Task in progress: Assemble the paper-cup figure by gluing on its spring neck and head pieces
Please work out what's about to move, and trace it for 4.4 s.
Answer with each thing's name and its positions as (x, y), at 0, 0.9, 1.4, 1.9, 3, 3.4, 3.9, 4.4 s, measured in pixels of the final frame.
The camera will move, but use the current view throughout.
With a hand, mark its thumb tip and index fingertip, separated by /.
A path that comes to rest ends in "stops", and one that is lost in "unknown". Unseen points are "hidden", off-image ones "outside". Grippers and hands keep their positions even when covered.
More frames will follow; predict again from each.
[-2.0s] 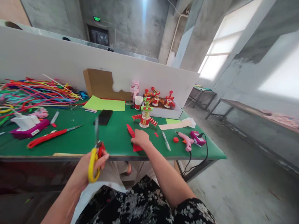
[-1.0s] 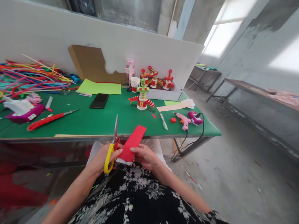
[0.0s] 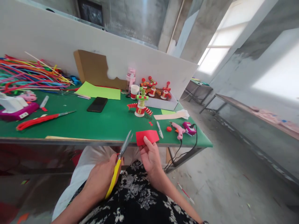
red paper strip: (147, 138) (142, 140) (142, 140) (143, 140) (142, 141) (146, 138) (146, 139) (143, 142)
left hand: (117, 163)/(118, 163) (117, 167)/(118, 163) (117, 168)/(119, 163) (116, 168)/(117, 166) (111, 170)/(115, 163) (111, 172)/(114, 166) stops
right hand: (144, 136)/(146, 134) (139, 141)/(141, 136) (139, 141)/(141, 136) (139, 141)/(141, 136) (140, 142)/(140, 137) (140, 142)/(142, 137) (139, 143)/(142, 138) (134, 148)/(137, 138)

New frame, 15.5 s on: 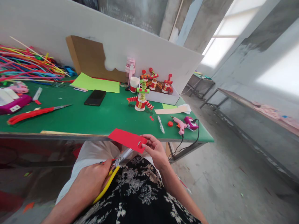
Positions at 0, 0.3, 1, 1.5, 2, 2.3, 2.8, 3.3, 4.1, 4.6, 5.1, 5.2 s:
red paper strip: (128, 139) (128, 140) (131, 146) (132, 147) (130, 149) (129, 151) (129, 152) (129, 152) (129, 152) (129, 152) (131, 150) (132, 148)

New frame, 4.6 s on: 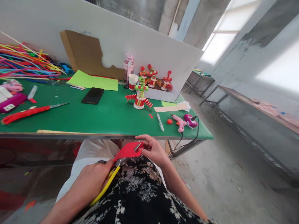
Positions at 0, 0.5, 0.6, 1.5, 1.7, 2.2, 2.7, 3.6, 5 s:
yellow-handled scissors: (117, 164) (118, 162) (120, 160) stops
red paper strip: (128, 151) (130, 148) (131, 146) (130, 144) (131, 143) (130, 144) (129, 144) (129, 145) (132, 144)
left hand: (110, 171)/(113, 168) (112, 169)/(112, 167) (113, 168)/(114, 164) (114, 166)/(115, 162) (114, 165)/(116, 161) (113, 165)/(114, 161) (111, 163)/(113, 160) (111, 166)/(113, 163) (113, 167)/(117, 161)
right hand: (137, 152)/(135, 139) (137, 148)/(136, 136) (137, 146)/(137, 134) (139, 138)/(140, 141) (139, 138)/(140, 141) (139, 139)/(139, 142) (139, 139)/(139, 142) (139, 140)/(139, 143) (142, 136)/(138, 143)

